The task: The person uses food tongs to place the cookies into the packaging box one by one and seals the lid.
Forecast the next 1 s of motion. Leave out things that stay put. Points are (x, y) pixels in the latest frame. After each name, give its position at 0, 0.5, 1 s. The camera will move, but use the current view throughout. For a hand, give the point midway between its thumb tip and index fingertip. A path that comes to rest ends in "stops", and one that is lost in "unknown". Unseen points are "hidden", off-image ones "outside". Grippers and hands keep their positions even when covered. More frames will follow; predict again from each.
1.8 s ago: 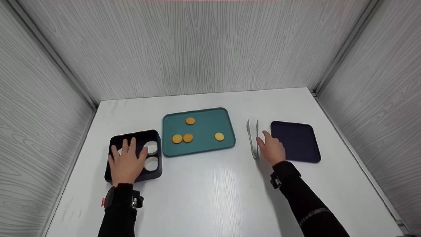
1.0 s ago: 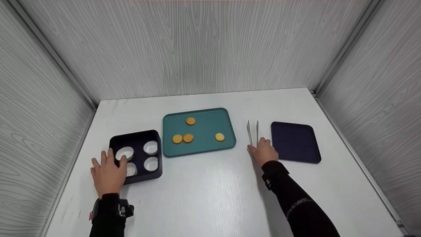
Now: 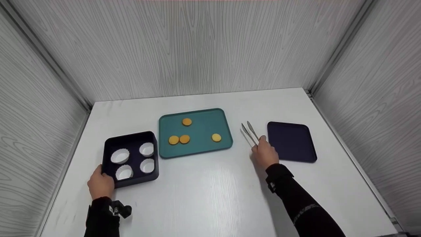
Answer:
dark square box with paper liners: (130, 159) (129, 160) (145, 153)
left hand: (100, 166) (99, 167) (114, 159)

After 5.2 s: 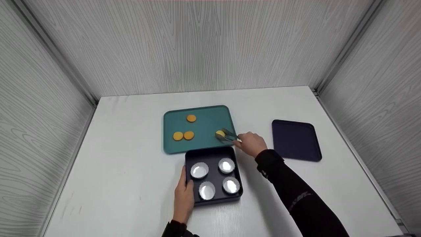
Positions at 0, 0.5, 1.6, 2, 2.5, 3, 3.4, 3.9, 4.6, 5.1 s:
metal food tongs: (230, 137) (231, 137) (240, 159) (240, 161) (238, 160) (239, 159) (236, 156) (231, 147) (218, 137) (210, 139)
round yellow cookie: (220, 134) (220, 132) (226, 161) (226, 162) (226, 165) stops
right hand: (234, 140) (235, 139) (250, 158) (248, 159) (248, 160) (248, 159) (246, 157) (237, 148) (222, 137) (212, 138)

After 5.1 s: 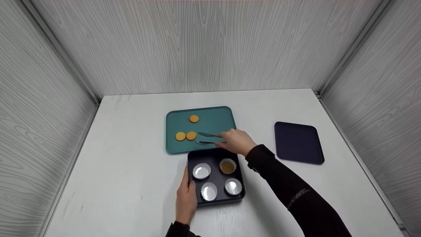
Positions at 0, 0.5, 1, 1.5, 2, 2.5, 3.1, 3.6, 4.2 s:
metal food tongs: (212, 140) (207, 140) (203, 139) (202, 138) (203, 137) (207, 136) (204, 134) (205, 134) (209, 135)

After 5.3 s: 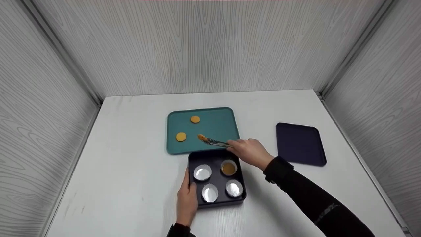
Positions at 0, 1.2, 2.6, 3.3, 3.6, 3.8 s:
metal food tongs: (220, 143) (218, 168) (219, 165) (219, 163) (218, 158) (219, 152)
round orange cookie: (203, 138) (203, 170) (206, 166) stops
right hand: (225, 144) (228, 166) (228, 163) (229, 160) (229, 156) (227, 151)

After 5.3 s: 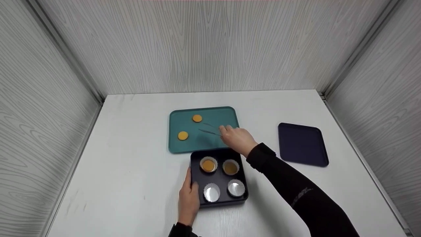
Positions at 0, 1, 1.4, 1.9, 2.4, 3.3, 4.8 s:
metal food tongs: (214, 130) (210, 126) (207, 125) (204, 124) (206, 122) (219, 123) (231, 138)
round orange cookie: (197, 118) (197, 118) (197, 118) (197, 118) (199, 117) (209, 116) (218, 131)
right hand: (218, 129) (216, 125) (214, 124) (209, 123) (211, 124) (227, 122) (242, 139)

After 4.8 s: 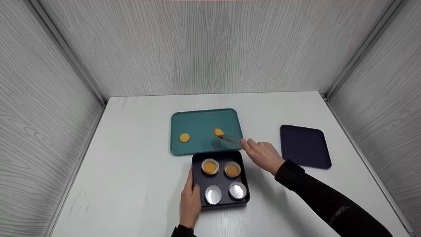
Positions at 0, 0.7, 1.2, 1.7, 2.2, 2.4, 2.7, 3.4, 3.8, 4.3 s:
metal food tongs: (232, 140) (241, 148) (245, 155) (249, 163) (251, 171) (252, 175) (254, 180) (254, 188) (251, 188) (248, 187)
round orange cookie: (219, 133) (225, 139) (228, 146) (230, 155) (233, 164) (233, 169) (235, 175) (236, 186) stops
right hand: (243, 141) (250, 149) (255, 157) (259, 165) (263, 172) (266, 176) (268, 179) (267, 186) stops

